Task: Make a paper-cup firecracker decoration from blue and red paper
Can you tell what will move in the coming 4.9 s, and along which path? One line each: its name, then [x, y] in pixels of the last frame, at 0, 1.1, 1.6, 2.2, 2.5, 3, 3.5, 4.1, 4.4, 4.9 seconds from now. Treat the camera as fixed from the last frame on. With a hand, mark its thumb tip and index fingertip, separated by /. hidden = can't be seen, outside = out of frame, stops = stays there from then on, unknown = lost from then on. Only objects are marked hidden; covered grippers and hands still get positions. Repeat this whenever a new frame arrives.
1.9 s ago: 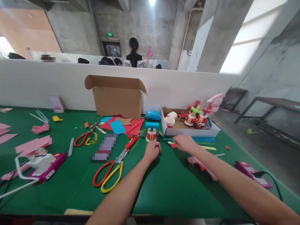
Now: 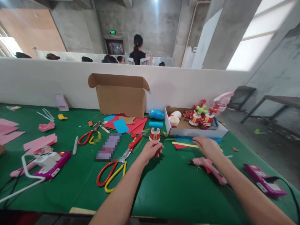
folded red paper strip: hidden hidden [142, 116] [147, 150] [149, 155] [166, 166] [160, 164] [161, 170] [162, 170] [163, 172]
left hand: [164, 143]/[163, 148] [139, 129]/[137, 127] [139, 125]/[137, 128] [140, 142]/[141, 144] [143, 145]/[145, 148] [161, 158]/[163, 161] [158, 140]/[157, 144] [141, 133]/[137, 128] [146, 134]/[138, 133] [161, 148]/[157, 149]
right hand: [195, 142]/[192, 141] [152, 153]/[156, 162] [156, 149]/[155, 155] [163, 141]/[161, 147] [160, 145]/[158, 150] [161, 143]/[156, 146] [159, 147]/[157, 144] [155, 149]/[156, 149] [156, 148]/[156, 149] [155, 151]/[154, 151]

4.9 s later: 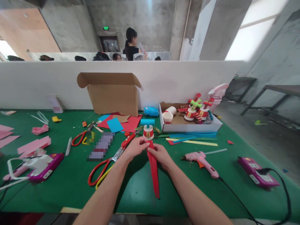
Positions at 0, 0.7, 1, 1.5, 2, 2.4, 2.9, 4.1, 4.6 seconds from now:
folded red paper strip: [154, 169] [153, 171] [151, 173] [154, 165] [151, 157] [145, 149] [145, 133] [131, 147] [128, 156]
left hand: [152, 144]/[148, 146] [149, 144]/[144, 147] [151, 144]/[147, 147] [150, 141]/[148, 146] [147, 138]/[145, 143] [138, 132]/[137, 138] [121, 115]/[123, 115] [144, 119]/[144, 121] [134, 113]/[133, 116]
right hand: [146, 148]/[145, 148] [146, 148]/[146, 148] [144, 153]/[143, 153] [144, 150]/[143, 153] [144, 150]/[143, 152] [146, 150]/[147, 155] [152, 143]/[153, 146] [143, 150]/[147, 154] [143, 156]/[146, 158]

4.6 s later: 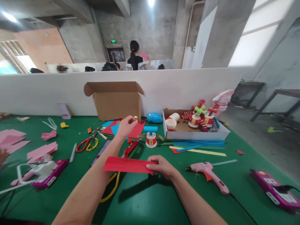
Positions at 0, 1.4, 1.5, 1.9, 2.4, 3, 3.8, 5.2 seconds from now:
folded red paper strip: [130, 166] [148, 161] [151, 165] [157, 158] [157, 156] [156, 159] [154, 160] [164, 157]
small red and gold paper coil: [136, 117] [143, 142] [143, 142] [143, 142] [143, 142] [144, 144] [146, 146] [153, 150]
left hand: [137, 121]/[136, 123] [154, 160]/[149, 165] [156, 162]/[147, 167] [159, 165]/[150, 169] [144, 144]/[145, 149] [143, 145]/[145, 146] [148, 145]/[148, 145] [150, 146]/[153, 145]
right hand: [146, 166]/[149, 168] [158, 148]/[160, 151] [160, 146]/[160, 149] [159, 145]/[159, 147] [156, 148]/[157, 149] [154, 150]/[154, 151] [152, 152]/[153, 152] [155, 149]/[155, 150]

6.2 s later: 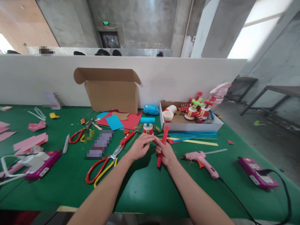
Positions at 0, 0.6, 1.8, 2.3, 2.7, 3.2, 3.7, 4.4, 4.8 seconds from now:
left hand: [148, 144]/[158, 138] [151, 140]/[153, 133] [153, 142]/[152, 141] stops
right hand: [155, 138]/[156, 139] [153, 138]/[154, 140] [152, 139]/[151, 142] [152, 139]/[150, 143] [152, 139]/[151, 142] [152, 138]/[151, 142] [152, 139]/[152, 143] stops

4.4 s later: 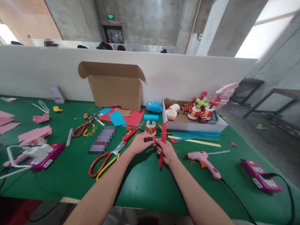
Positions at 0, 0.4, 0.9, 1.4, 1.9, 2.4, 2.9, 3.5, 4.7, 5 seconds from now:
folded red paper strip: [163, 145] [163, 145] [162, 145] [163, 145] [162, 145] [161, 146] [153, 152] [161, 145] [155, 148] [158, 148]
small red and gold paper coil: [153, 139] [154, 138] [153, 139] [149, 134] [143, 133] stops
left hand: [155, 141]/[155, 141] [155, 140]/[154, 140] [155, 142]/[156, 138] [153, 138]/[153, 133] [147, 135]/[148, 132] [140, 131]/[142, 129] [155, 138]/[151, 143] [141, 135]/[144, 134] [92, 220]/outside [133, 165]/[135, 170]
right hand: [154, 138]/[156, 142] [155, 138]/[156, 140] [154, 139]/[156, 143] [155, 137]/[157, 139] [160, 134]/[157, 137] [158, 135]/[156, 139] [149, 142]/[148, 148] [158, 136]/[157, 140] [153, 139]/[152, 143] [155, 138]/[154, 142]

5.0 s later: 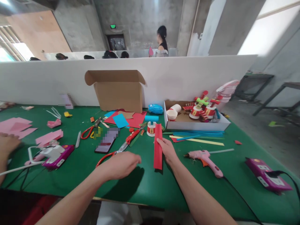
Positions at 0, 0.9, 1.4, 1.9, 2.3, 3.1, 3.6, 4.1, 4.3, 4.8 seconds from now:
folded red paper strip: [158, 147] [160, 145] [160, 144] [157, 145] [157, 146] [152, 158] [150, 157] [156, 145] [161, 139] [156, 131]
left hand: [135, 163]/[137, 168] [158, 143]/[156, 146] [152, 146]/[148, 149] unknown
right hand: [155, 138]/[155, 142] [158, 135]/[157, 140] [158, 135]/[157, 139] [155, 136]/[154, 141] [155, 137]/[153, 141] [157, 136]/[158, 138] [156, 136]/[156, 137] [158, 135]/[159, 136] [166, 130]/[167, 134] [170, 130]/[173, 134]

